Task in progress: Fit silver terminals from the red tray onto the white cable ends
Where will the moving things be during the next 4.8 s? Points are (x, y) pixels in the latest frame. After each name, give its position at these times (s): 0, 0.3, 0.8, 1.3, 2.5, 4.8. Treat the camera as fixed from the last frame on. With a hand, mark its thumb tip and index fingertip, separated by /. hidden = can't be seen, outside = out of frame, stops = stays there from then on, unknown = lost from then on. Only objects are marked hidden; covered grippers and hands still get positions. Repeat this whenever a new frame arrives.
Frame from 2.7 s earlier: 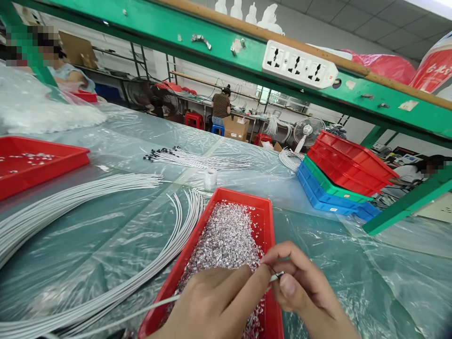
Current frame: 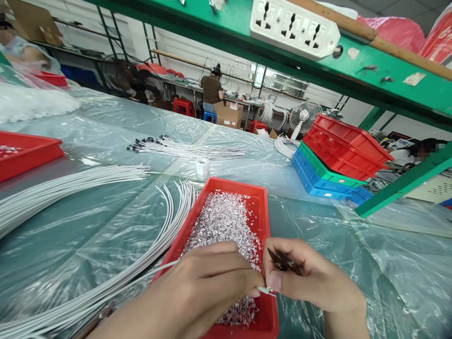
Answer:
white cable: (263, 290) (264, 283) (256, 245) (256, 248) (258, 255) hidden
small dark metal snips: (285, 263) (291, 259) (303, 256) (302, 264) (310, 285) (305, 240)
left hand: (241, 284)/(273, 301) (242, 275)/(273, 286) (257, 247)/(268, 259) (259, 249)/(265, 272) (257, 254)/(268, 272) (122, 276)/(121, 277)
right hand: (263, 289)/(276, 284) (257, 276)/(275, 276) (265, 249)/(263, 250) (266, 250)/(262, 254) (274, 263)/(266, 271) (278, 236)/(283, 243)

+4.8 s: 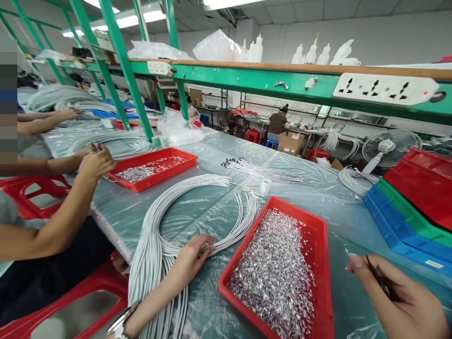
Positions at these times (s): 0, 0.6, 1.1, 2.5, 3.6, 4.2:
white cable: hidden (251, 212) (319, 244) (329, 265) (325, 270) (328, 280)
small dark metal snips: (381, 280) (382, 286) (359, 272) (337, 263) (376, 302) (371, 296)
left hand: (216, 245)/(214, 246) (255, 212)/(254, 220) (317, 247)/(309, 266) (315, 265)/(328, 266) (319, 269)/(328, 285) (312, 263)/(321, 280)
right hand: (347, 262)/(352, 275) (351, 260)/(361, 288) (333, 252)/(343, 277) (340, 265)/(326, 255) (338, 277)/(334, 274) (339, 282)/(349, 303)

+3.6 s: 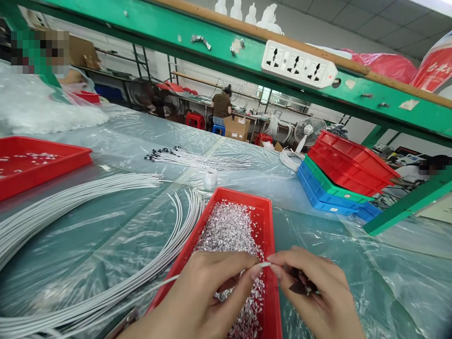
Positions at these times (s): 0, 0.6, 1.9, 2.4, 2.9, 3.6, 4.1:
white cable: (263, 266) (267, 274) (277, 294) (263, 257) (264, 259) (255, 245) (260, 256)
small dark metal snips: (305, 282) (302, 272) (294, 258) (309, 274) (310, 281) (324, 258) (292, 269)
right hand: (276, 267)/(270, 269) (277, 269)/(285, 288) (271, 290)/(282, 288) (271, 263)/(274, 257) (275, 262)/(270, 265) (292, 242)/(287, 252) (263, 266)/(267, 254)

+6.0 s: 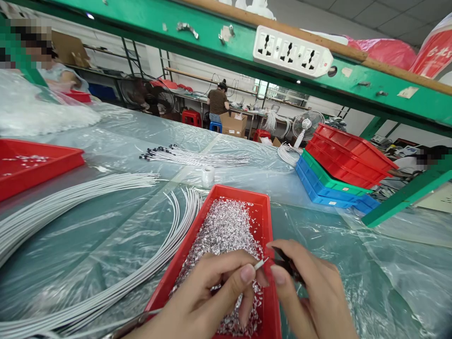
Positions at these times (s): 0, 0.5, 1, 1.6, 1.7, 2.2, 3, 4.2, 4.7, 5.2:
white cable: (258, 266) (257, 260) (256, 263) (262, 278) (263, 277) (257, 274) (258, 266) (259, 270) (260, 265) (259, 262)
small dark metal snips: (286, 264) (284, 266) (280, 265) (280, 277) (281, 278) (289, 280) (304, 298) (298, 298) (301, 288) (300, 282)
left hand: (257, 263)/(253, 308) (257, 259)/(249, 306) (256, 262)/(249, 309) (248, 286)/(263, 279) (247, 286)/(268, 284) (249, 280)/(247, 314) (251, 273)/(241, 316) (252, 274)/(251, 301) (256, 269)/(245, 304) (252, 269)/(252, 294)
right hand: (273, 263)/(266, 256) (269, 265)/(266, 257) (265, 264)/(262, 257) (265, 280)/(257, 276) (263, 281)/(257, 276) (267, 275)/(260, 267) (272, 266)/(267, 270) (274, 272)/(268, 284) (274, 268)/(269, 276) (270, 264)/(268, 271)

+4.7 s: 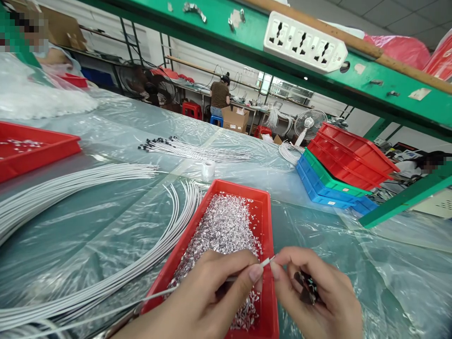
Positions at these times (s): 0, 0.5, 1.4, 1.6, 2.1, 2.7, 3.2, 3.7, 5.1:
white cable: (265, 263) (264, 260) (262, 257) (263, 260) (264, 260) (262, 258) (260, 251) (261, 255) (260, 258)
small dark metal snips: (307, 287) (307, 282) (308, 283) (307, 287) (307, 282) (304, 272) (307, 278) (304, 282) (273, 256)
left hand: (260, 266)/(248, 301) (256, 266)/(255, 291) (258, 266)/(248, 298) (257, 270)/(253, 296) (255, 273)/(255, 290) (254, 265)/(260, 270) (252, 259)/(254, 278) (251, 268)/(253, 283) (240, 273)/(249, 300)
right hand: (279, 266)/(275, 275) (275, 262)/(274, 269) (278, 258)/(273, 259) (278, 261)/(273, 263) (277, 262)/(275, 268) (273, 258)/(271, 268) (276, 254)/(273, 255) (274, 256)/(270, 258) (278, 257)/(264, 255)

